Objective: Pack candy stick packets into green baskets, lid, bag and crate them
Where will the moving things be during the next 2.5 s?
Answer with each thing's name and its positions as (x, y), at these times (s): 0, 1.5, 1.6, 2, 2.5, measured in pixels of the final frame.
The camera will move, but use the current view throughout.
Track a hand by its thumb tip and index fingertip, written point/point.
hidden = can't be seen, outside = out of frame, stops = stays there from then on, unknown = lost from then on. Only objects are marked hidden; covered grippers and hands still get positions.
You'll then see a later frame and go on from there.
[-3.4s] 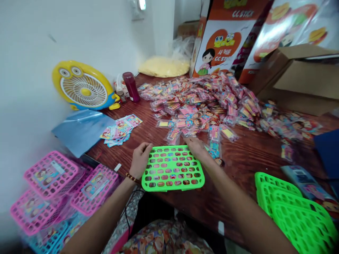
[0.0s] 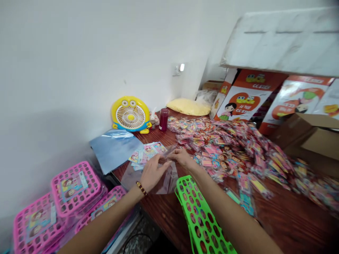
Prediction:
clear plastic bag: (154, 176) (169, 170) (170, 162) (169, 144) (181, 145)
left hand: (169, 162)/(166, 162) (169, 152)/(176, 152) (163, 149)/(171, 151) (170, 131)/(164, 131) (168, 146)/(170, 145)
right hand: (166, 157)/(171, 157) (182, 142)/(183, 153) (185, 142)/(187, 153) (186, 146)/(186, 153) (202, 148)/(199, 152)

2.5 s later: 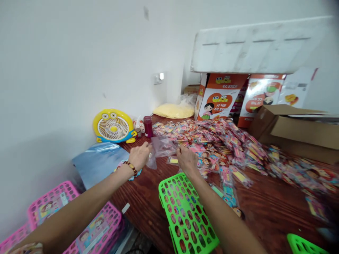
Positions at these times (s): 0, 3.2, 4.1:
clear plastic bag: (162, 149) (172, 151) (171, 148)
left hand: (148, 151)/(151, 150) (153, 149)/(165, 137) (154, 161)/(159, 155)

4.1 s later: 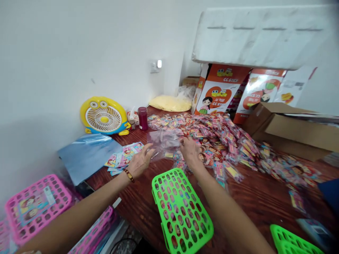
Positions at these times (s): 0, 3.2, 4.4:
green lidded basket of candy: (181, 210) (193, 225) (196, 230)
clear plastic bag: (166, 143) (173, 173) (174, 172)
left hand: (148, 156)/(153, 150) (163, 204)/(160, 195) (162, 194)/(165, 197)

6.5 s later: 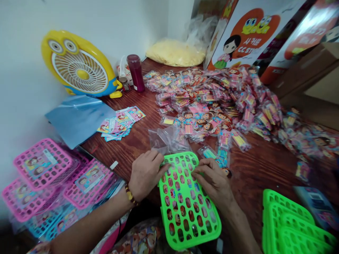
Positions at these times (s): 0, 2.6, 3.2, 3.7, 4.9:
green lidded basket of candy: (188, 200) (185, 244) (192, 230) (197, 218) (195, 202)
clear plastic bag: (172, 147) (189, 190) (193, 194) (193, 191) (183, 185)
left hand: (167, 165)/(161, 166) (159, 251)/(161, 220) (160, 251)/(165, 221) (162, 222)/(167, 213) (156, 206)/(156, 198)
right hand: (197, 175)/(195, 178) outside outside/(219, 237) outside/(221, 234) outside/(222, 229)

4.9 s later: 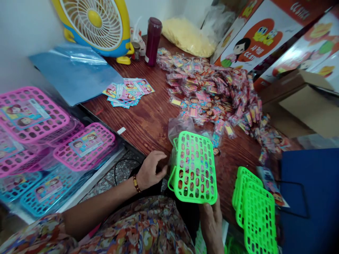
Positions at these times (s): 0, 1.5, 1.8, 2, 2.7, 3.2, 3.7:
green lidded basket of candy: (195, 167) (186, 155) (186, 159) (186, 151) (193, 147) (198, 145) (199, 147)
clear plastic bag: (190, 152) (188, 146) (187, 151) (188, 147) (194, 144) (200, 140) (200, 145)
left hand: (166, 165)/(167, 159) (163, 175)/(161, 162) (166, 177)/(159, 146) (164, 167)/(162, 144) (169, 163)/(168, 151) (180, 164)/(179, 142) (174, 162)/(187, 155)
right hand: (203, 200)/(213, 185) (187, 182)/(199, 172) unknown

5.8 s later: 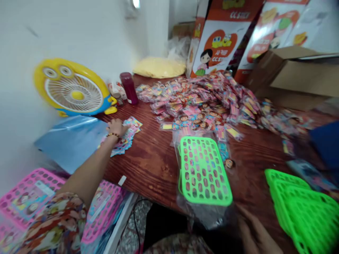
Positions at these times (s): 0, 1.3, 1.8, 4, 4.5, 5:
green lidded basket of candy: (204, 171) (204, 171) (204, 171) hidden outside hidden
clear plastic bag: (204, 178) (204, 178) (204, 178) hidden outside hidden
cartoon picture card: (125, 128) (210, 227) (214, 208) hidden outside hidden
left hand: (133, 123)/(123, 126) (187, 209)/(198, 214) (188, 211)/(200, 215) unknown
right hand: (240, 222)/(238, 211) (220, 239)/(217, 240) (215, 240)/(213, 224) unknown

